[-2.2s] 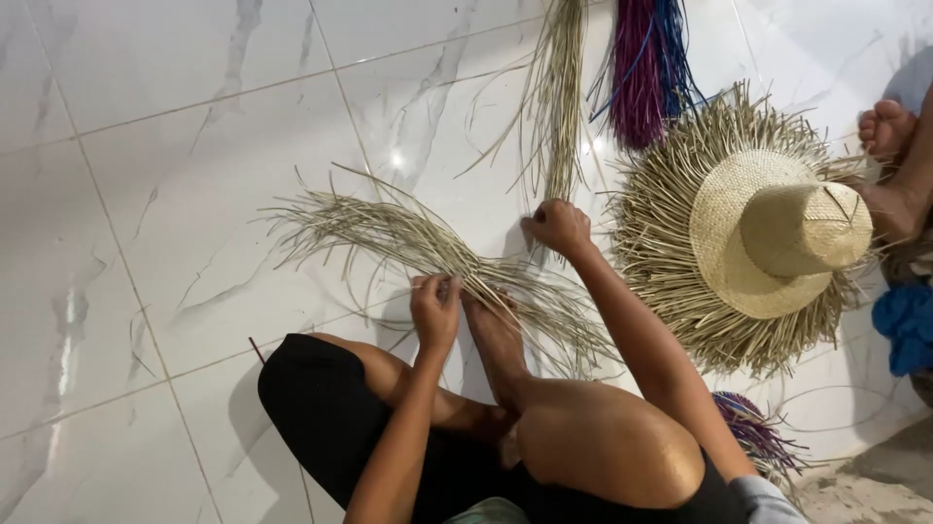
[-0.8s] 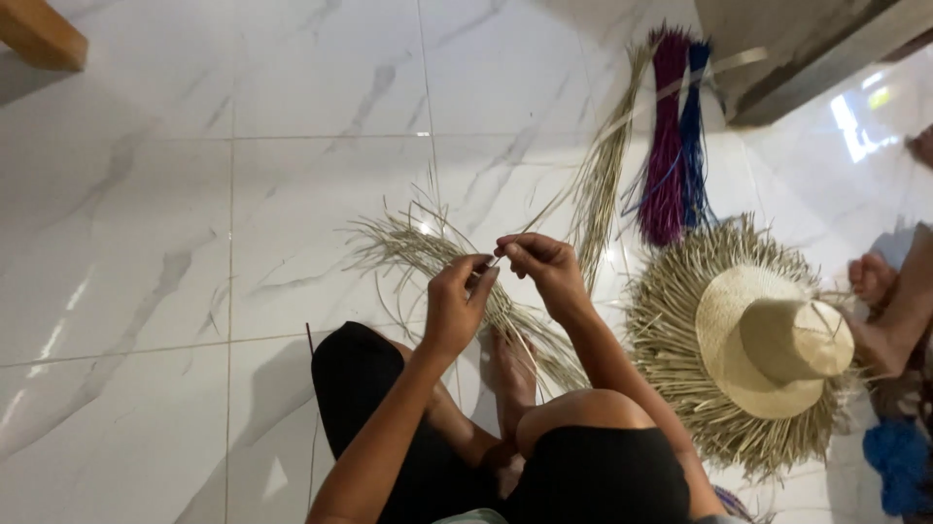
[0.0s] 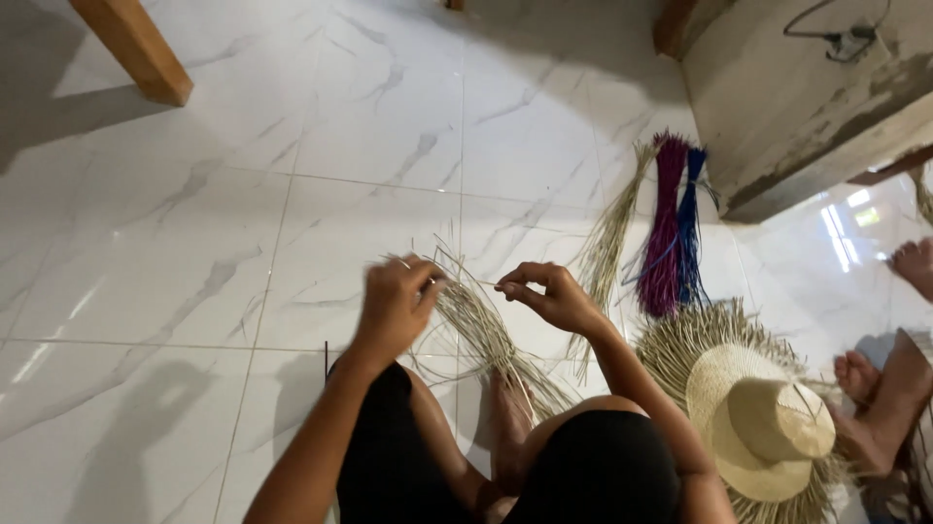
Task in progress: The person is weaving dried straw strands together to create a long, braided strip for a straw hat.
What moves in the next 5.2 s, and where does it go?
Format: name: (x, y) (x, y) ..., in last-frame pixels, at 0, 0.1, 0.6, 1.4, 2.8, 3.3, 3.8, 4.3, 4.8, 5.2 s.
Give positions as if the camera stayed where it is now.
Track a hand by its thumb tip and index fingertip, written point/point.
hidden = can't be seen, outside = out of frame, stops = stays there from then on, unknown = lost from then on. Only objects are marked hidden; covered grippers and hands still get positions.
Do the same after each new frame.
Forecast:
single straw strand: (474, 281) (473, 271) (417, 238) (461, 269) (433, 284) (419, 268) (485, 282) (505, 285) (519, 288) (520, 284)
left hand: (440, 283)/(439, 279) (397, 240)/(401, 238) (447, 261)/(448, 256) (432, 268)/(434, 263) (401, 266)/(409, 259) (398, 259)/(408, 251) (476, 275)/(484, 276) (501, 303)/(512, 310) (513, 321)/(522, 326) (511, 323)/(521, 327)
right hand: (507, 289)/(502, 288) (501, 286)/(494, 284) (474, 281)/(468, 278) (493, 277)/(487, 270) (481, 317)/(481, 321) (489, 324)/(486, 325) (490, 297)/(483, 295) (514, 276)/(507, 274) (530, 265)/(524, 262) (532, 254)/(524, 254)

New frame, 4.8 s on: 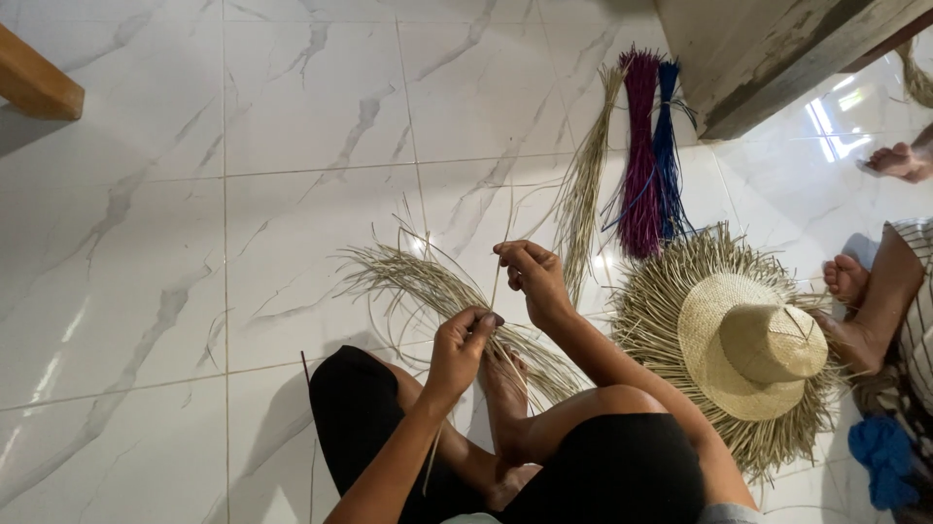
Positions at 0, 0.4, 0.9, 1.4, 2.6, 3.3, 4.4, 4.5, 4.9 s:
single straw strand: (496, 281) (496, 277) (461, 271) (455, 284) (382, 250) (409, 233) (413, 227) (412, 227) (409, 240)
left hand: (493, 320)/(503, 324) (491, 321)/(502, 325) (468, 291)/(463, 282) (453, 287)/(455, 285) (395, 255)/(391, 252) (424, 260)/(421, 254) (442, 276)/(438, 272) (441, 275)/(438, 271) (431, 265)/(426, 261)
right hand: (505, 254)/(498, 250) (506, 242)/(498, 242) (471, 301)/(470, 303) (469, 312)/(469, 313) (466, 327)/(471, 330) (453, 302)/(449, 299) (458, 301)/(460, 304) stops

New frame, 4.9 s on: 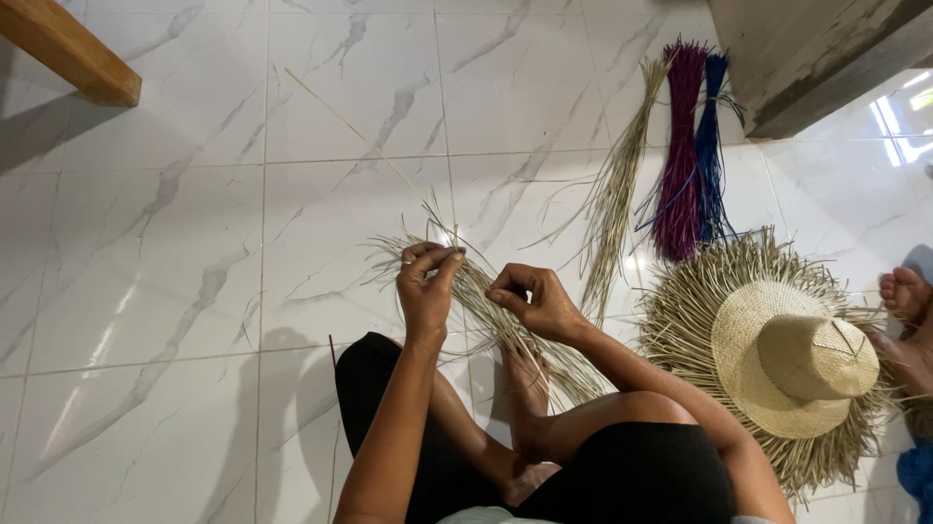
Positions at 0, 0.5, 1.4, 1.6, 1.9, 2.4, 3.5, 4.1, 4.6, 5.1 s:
single straw strand: (442, 229) (427, 232) (484, 268) (510, 245) (520, 253) (530, 248) (488, 289) (474, 296) (496, 276) (491, 229)
left hand: (463, 255)/(458, 250) (431, 235)/(426, 228) (311, 218)/(322, 210) (508, 292)/(503, 276) (502, 291)/(511, 298) (509, 312)/(516, 317) (485, 288)/(485, 284) (475, 282)/(473, 278) (337, 186)/(303, 182) unknown
right hand: (491, 298)/(494, 301) (491, 306)/(494, 309) (504, 284)/(501, 286) (509, 268)/(504, 262) (515, 272)/(509, 268) (528, 260)/(520, 256) (495, 299)/(492, 300) (491, 312)/(490, 314) (507, 304)/(504, 307) (529, 275)/(521, 271)

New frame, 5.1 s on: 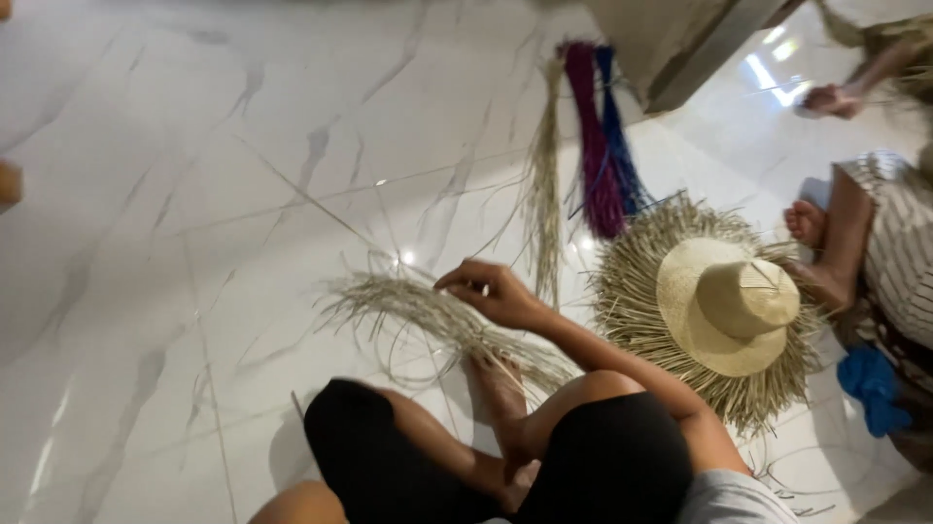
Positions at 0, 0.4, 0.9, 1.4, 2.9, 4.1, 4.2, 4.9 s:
single straw strand: (401, 262) (430, 308) (430, 298) (442, 289) (368, 309) (351, 308) (360, 313) (415, 299)
right hand: (448, 298)/(440, 295) (434, 311)/(450, 311) (455, 255)/(468, 261) (518, 199)/(519, 200) (416, 305)/(422, 300) (420, 331)/(427, 333) (426, 330)/(431, 334) (452, 302)/(454, 314)

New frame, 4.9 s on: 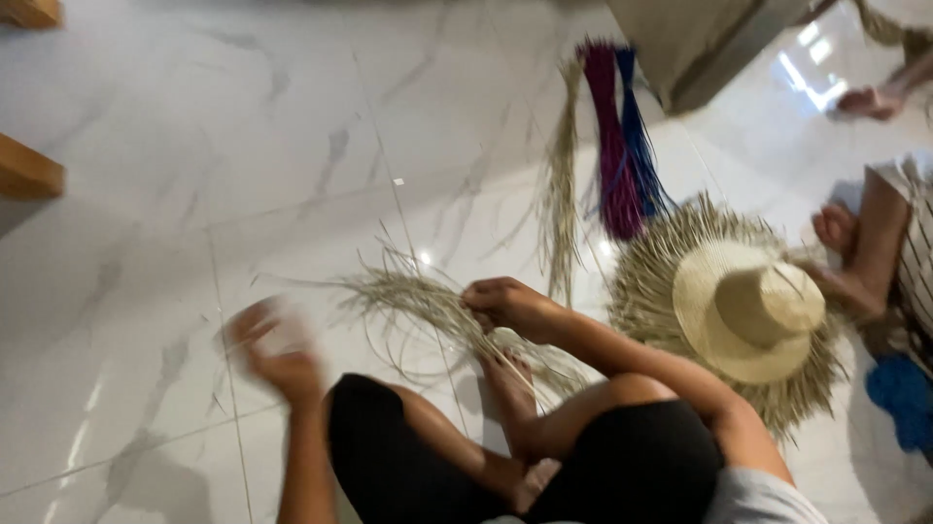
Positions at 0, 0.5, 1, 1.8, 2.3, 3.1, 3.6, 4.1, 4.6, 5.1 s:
single straw strand: (430, 295) (464, 307) (444, 292) (480, 318) (478, 338) (443, 298) (450, 295) (538, 266) (468, 303) (480, 311)
left hand: (281, 324)/(274, 317) (457, 313)/(460, 306) (363, 322)/(369, 316) (472, 334)/(476, 339) (470, 350)/(477, 352) (376, 399)/(361, 409) (442, 429)/(434, 424) unknown
right hand: (466, 301)/(468, 313) (472, 306)/(481, 321) (513, 276)/(510, 288) (487, 316)/(478, 309) (490, 339)/(489, 332) (577, 239)/(578, 244) (613, 237)/(616, 240) (644, 244)/(646, 237) (489, 300)/(489, 302) (499, 276)/(501, 277)

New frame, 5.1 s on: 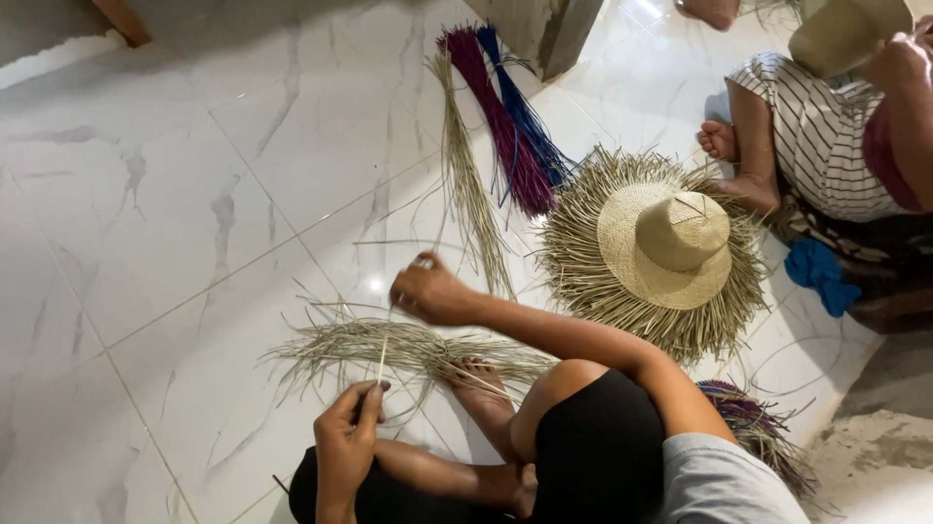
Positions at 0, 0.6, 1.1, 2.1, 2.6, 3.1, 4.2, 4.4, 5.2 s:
partly woven straw bundle: (430, 349) (430, 349) (430, 349) (411, 361) (426, 365) stops
single straw strand: (385, 346) (461, 242) (406, 310) (414, 378) (428, 380) (434, 380) (438, 384) (458, 414) (459, 416)
left hand: (379, 396)/(388, 388) (219, 440)/(207, 423) (411, 339)/(415, 334) (401, 390)/(393, 379) (427, 382)/(425, 382) (425, 379)/(426, 377) stops
right hand: (397, 300)/(400, 300) (494, 204)/(493, 212) (396, 283)/(397, 279) (419, 374)/(425, 368) (430, 364)/(436, 358) (446, 369)/(442, 361) (423, 381)/(432, 375) (419, 374)/(428, 368) (424, 368)/(435, 363)

